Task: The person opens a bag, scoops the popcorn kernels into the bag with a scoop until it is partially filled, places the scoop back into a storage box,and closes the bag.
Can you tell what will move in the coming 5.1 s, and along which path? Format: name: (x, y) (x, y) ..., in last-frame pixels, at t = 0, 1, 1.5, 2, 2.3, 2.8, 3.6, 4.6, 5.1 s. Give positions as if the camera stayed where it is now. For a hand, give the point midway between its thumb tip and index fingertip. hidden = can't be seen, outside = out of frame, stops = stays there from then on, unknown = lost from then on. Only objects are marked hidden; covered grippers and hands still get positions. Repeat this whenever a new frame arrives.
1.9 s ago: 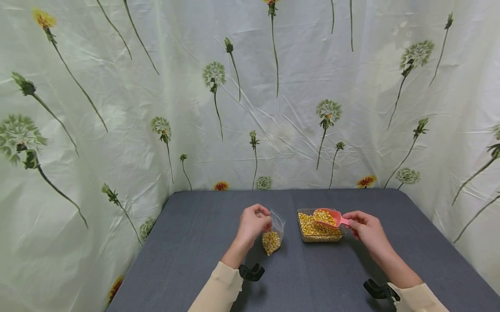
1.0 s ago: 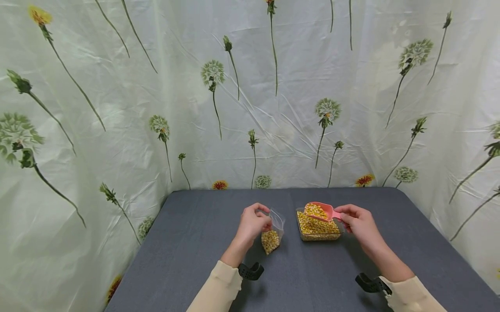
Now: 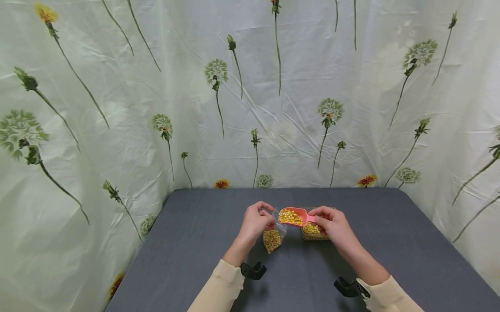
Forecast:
right hand: (310, 217) (305, 220) (303, 218) (303, 217) (301, 218) (301, 218) (297, 221) (298, 220) (302, 215)

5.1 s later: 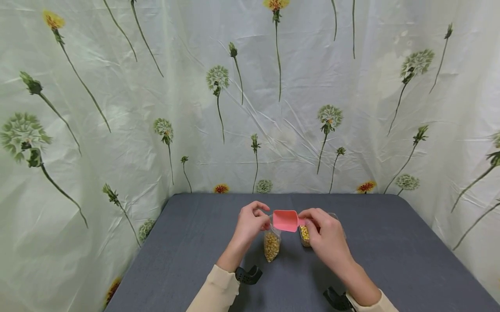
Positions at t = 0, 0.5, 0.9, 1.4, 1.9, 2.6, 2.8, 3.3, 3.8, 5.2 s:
pink plastic scoop: (287, 221) (300, 215) (313, 217) (327, 220) (334, 225) (334, 229) (332, 229) (328, 229) (318, 227) (325, 225)
right hand: (302, 220) (314, 216) (327, 218) (340, 221) (346, 225) (345, 227) (344, 226) (339, 226) (327, 226) (339, 226)

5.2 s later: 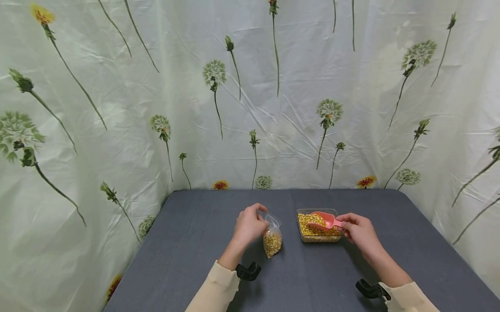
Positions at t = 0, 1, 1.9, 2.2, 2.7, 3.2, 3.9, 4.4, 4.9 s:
pink plastic scoop: (323, 221) (328, 220) (329, 218) (329, 217) (328, 216) (322, 215) (307, 218) (296, 223) (290, 226)
right hand: (338, 222) (343, 222) (346, 219) (346, 220) (345, 218) (340, 216) (323, 220) (312, 224) (305, 226)

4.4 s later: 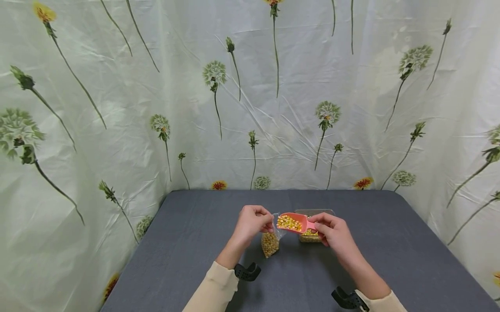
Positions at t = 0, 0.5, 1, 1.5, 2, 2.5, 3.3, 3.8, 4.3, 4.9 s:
pink plastic scoop: (295, 223) (289, 226) (286, 225) (286, 223) (285, 223) (284, 224) (283, 224) (293, 217) (310, 210) (325, 215)
right hand: (311, 224) (304, 226) (301, 224) (300, 222) (298, 223) (296, 225) (296, 225) (308, 217) (324, 209) (336, 214)

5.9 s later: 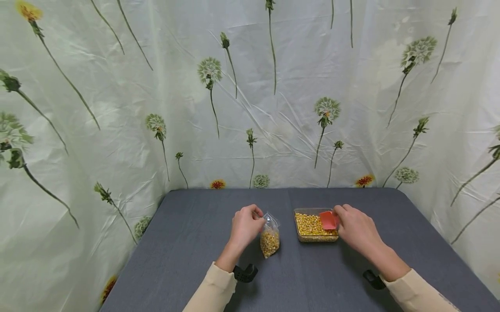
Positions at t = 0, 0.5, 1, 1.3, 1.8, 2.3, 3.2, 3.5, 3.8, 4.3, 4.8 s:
pink plastic scoop: (329, 221) (323, 222) (316, 225) (314, 224) (314, 223) (317, 224) (322, 222) (322, 221) (322, 220) (321, 218) (318, 216)
right hand: (337, 220) (333, 219) (325, 223) (323, 221) (325, 221) (332, 224) (337, 224) (337, 223) (337, 222) (337, 219) (334, 217)

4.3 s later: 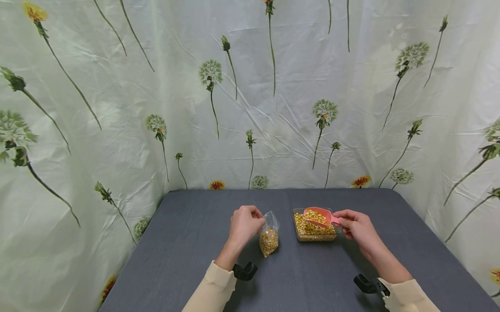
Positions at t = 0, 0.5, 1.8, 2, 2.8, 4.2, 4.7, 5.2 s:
pink plastic scoop: (320, 217) (316, 215) (299, 216) (295, 217) (285, 221) stops
right hand: (335, 218) (332, 216) (315, 216) (311, 216) (300, 220) (299, 220) stops

